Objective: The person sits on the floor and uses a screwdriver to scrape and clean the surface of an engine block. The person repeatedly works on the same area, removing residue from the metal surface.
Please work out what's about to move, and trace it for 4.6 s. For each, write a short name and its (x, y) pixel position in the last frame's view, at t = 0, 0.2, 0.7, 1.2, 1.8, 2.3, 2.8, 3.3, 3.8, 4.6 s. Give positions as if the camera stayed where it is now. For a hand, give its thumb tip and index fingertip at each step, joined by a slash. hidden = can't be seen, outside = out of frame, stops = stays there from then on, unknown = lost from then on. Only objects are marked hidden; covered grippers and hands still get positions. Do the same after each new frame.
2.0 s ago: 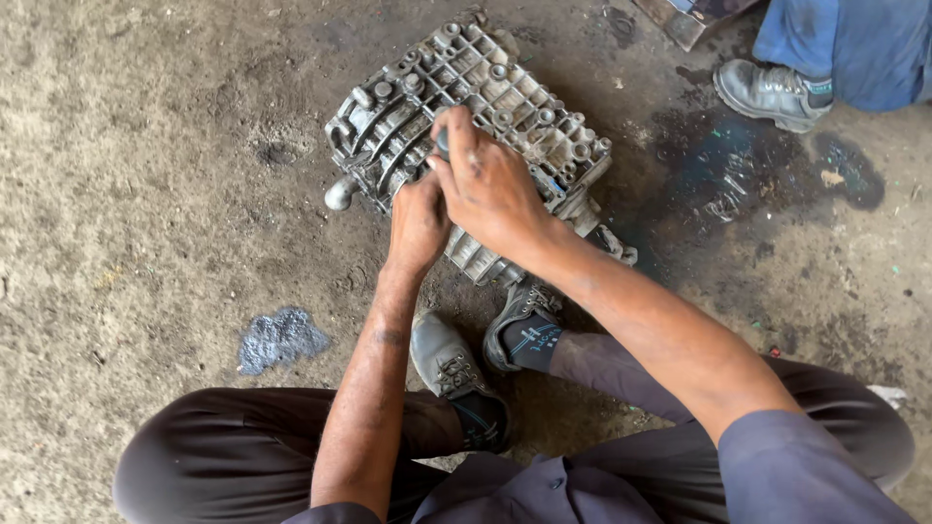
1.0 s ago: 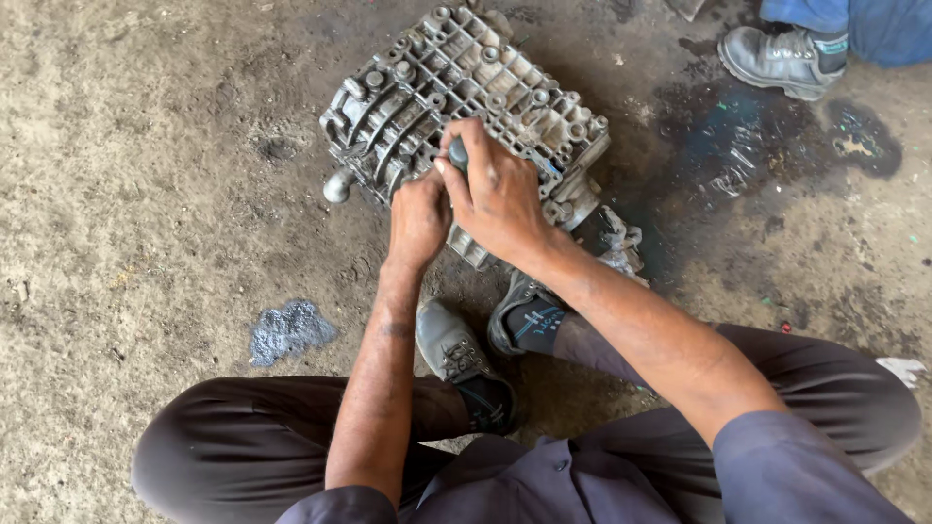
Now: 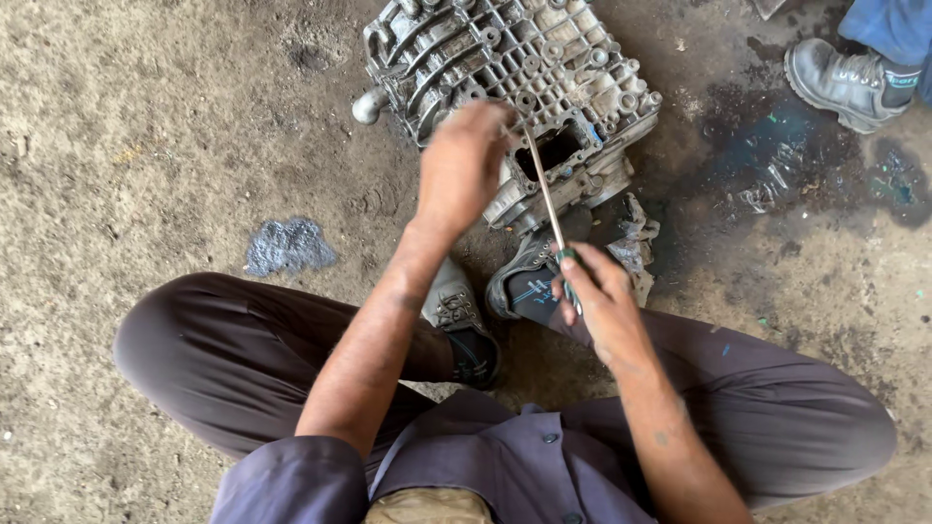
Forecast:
green-handled screwdriver: (555, 223) (558, 260) (543, 272) (537, 257) (554, 231) (573, 210) (573, 217) (566, 220) stops
left hand: (506, 144)/(510, 126) (481, 154)/(476, 122) (540, 244)/(552, 224) (547, 220)/(554, 193) (561, 207)/(565, 184) (594, 189)/(588, 177) (587, 193)/(582, 185) (589, 200)/(584, 184) (591, 188)/(587, 178) (580, 197)/(577, 188)
right hand: (564, 262)/(551, 251) (564, 286)/(550, 280) (550, 272)/(539, 278) (542, 251)/(535, 243) (570, 227)/(558, 226) (595, 204)/(581, 209) (599, 214)/(584, 223) (579, 225)/(569, 217) (575, 215)/(566, 205) (568, 214)/(561, 205)

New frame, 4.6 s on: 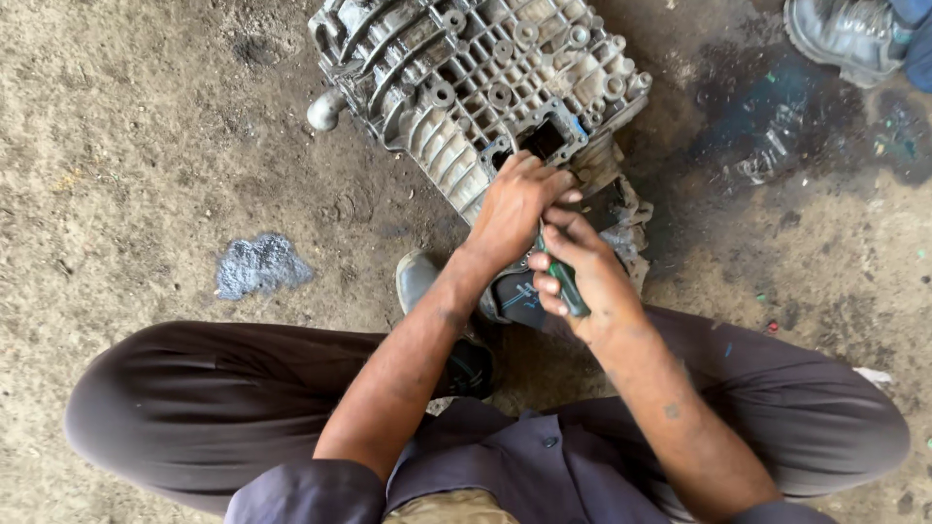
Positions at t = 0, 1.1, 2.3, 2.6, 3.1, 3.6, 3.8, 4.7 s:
green-handled screwdriver: (543, 233) (544, 237) (633, 213) (641, 214) (637, 206) (631, 216) (625, 209) (608, 207)
left hand: (562, 211)/(557, 202) (573, 205)/(575, 192) (682, 201)/(640, 207) (695, 184)/(658, 188) (690, 193)/(653, 196) (684, 193)/(649, 194) (676, 202)/(641, 202) (653, 191)/(627, 194)
right hand: (548, 237)/(541, 224) (556, 234)/(548, 220) (652, 240)/(651, 213) (659, 244)/(657, 219) (651, 236)/(652, 211) (647, 241)/(649, 214) (642, 246)/(644, 219) (628, 236)/(629, 213)

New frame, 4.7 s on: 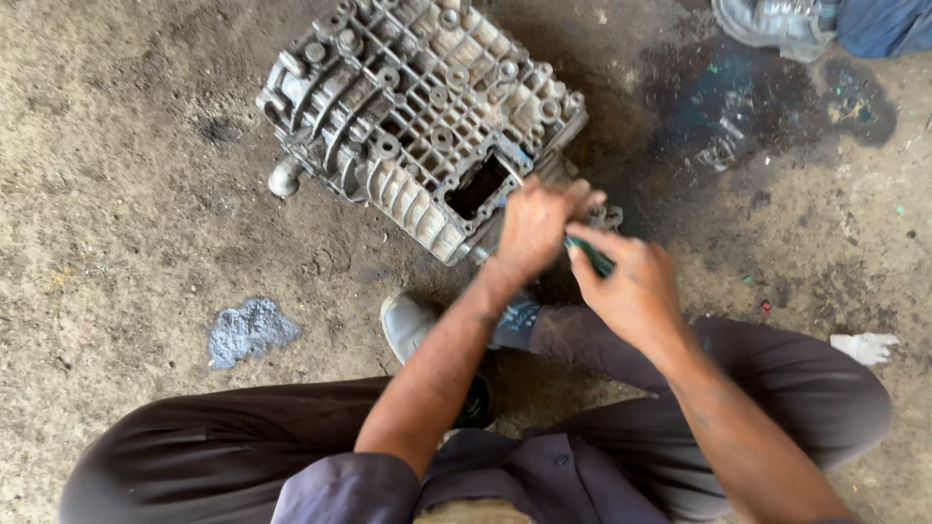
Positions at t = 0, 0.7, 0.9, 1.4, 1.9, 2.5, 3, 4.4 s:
green-handled screwdriver: (558, 227) (553, 212) (565, 229) (560, 214) (559, 229) (577, 249) (584, 237) (566, 244)
left hand: (601, 205)/(578, 210) (602, 189)/(577, 193) (608, 194)/(581, 198) (601, 188)/(572, 196) (599, 203)/(579, 198) (624, 230)/(598, 230) (630, 216)/(606, 216) (620, 234)/(596, 230)
right hand: (576, 254)/(575, 231) (570, 239)/(570, 214) (575, 245)/(573, 221) (573, 239)/(571, 215) (572, 257)/(571, 231) (590, 280)/(591, 254) (598, 270)/(598, 244) (579, 282)/(578, 256)

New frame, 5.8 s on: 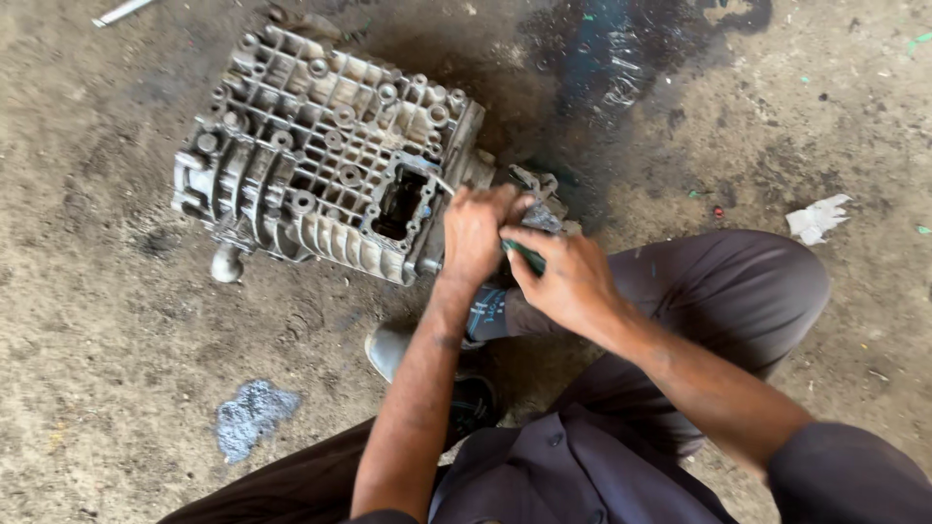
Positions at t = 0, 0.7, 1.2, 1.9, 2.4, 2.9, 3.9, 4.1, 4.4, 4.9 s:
green-handled screwdriver: (491, 230) (497, 228) (463, 81) (431, 46) (443, 71) (449, 91) (479, 272) (473, 262) (466, 250) (467, 243)
left hand: (526, 200)/(510, 208) (453, 242)/(429, 192) (239, 274)/(220, 288) (227, 257)/(218, 263) (197, 197)/(175, 190) unknown
right hand: (508, 251)/(504, 230) (526, 249)/(515, 235) (470, 126)/(469, 129) (441, 99)/(441, 92) (455, 123)/(455, 119) (460, 139)/(458, 132) (505, 304)/(483, 261) (498, 301)/(477, 254) (493, 306)/(481, 249) (489, 262)/(465, 246)

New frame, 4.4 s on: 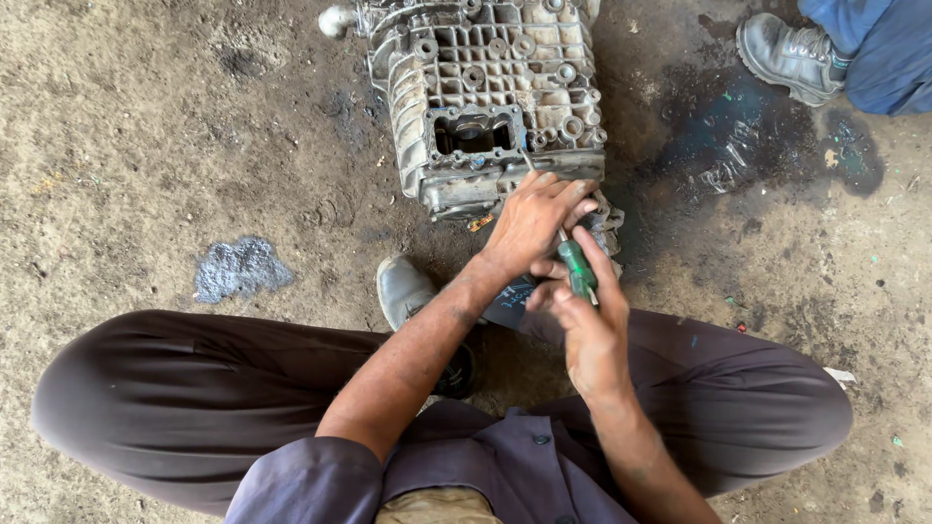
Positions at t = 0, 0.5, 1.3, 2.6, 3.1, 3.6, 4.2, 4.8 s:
green-handled screwdriver: (559, 226) (570, 219) (569, 208) (558, 207) (560, 211) (561, 197) (561, 214) (562, 204)
left hand: (591, 207)/(585, 186) (600, 180)/(589, 175) (600, 166)/(585, 161) (593, 166)/(580, 163) (592, 158)/(580, 155) (593, 154)/(577, 160) stops
right hand: (564, 288)/(577, 232) (593, 244)/(579, 218) (593, 241)/(579, 227) (569, 240)/(556, 232) (571, 235)/(554, 226) (574, 230)/(557, 223) (574, 239)/(558, 230) (576, 239)/(560, 227)

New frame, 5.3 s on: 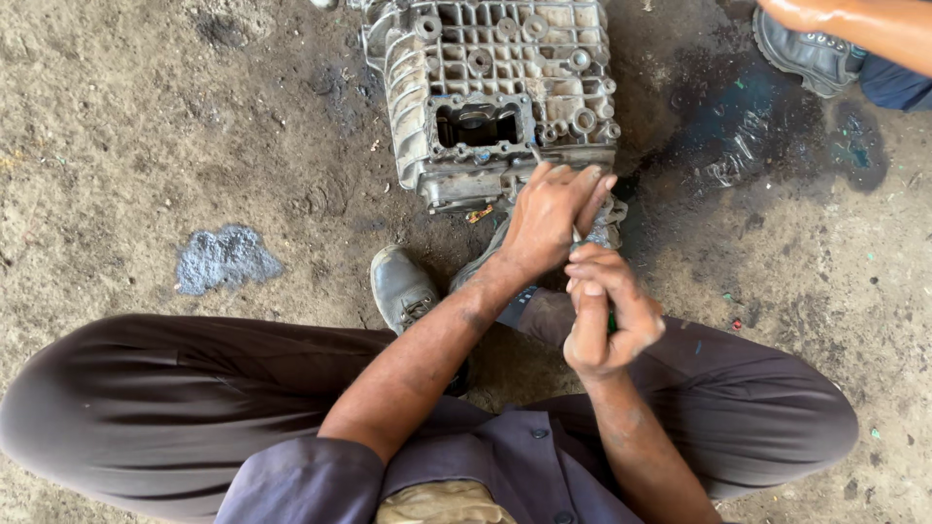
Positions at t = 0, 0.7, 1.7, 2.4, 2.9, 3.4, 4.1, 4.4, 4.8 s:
green-handled screwdriver: (575, 236) (584, 232) (581, 216) (582, 218) (589, 221) (581, 237) (580, 227) (583, 235) (583, 221)
right hand: (593, 263)/(576, 254) (607, 263)/(588, 255) (609, 250)/(590, 243) (612, 257)/(593, 246) (619, 260)/(602, 248) (608, 271)/(590, 262) stops

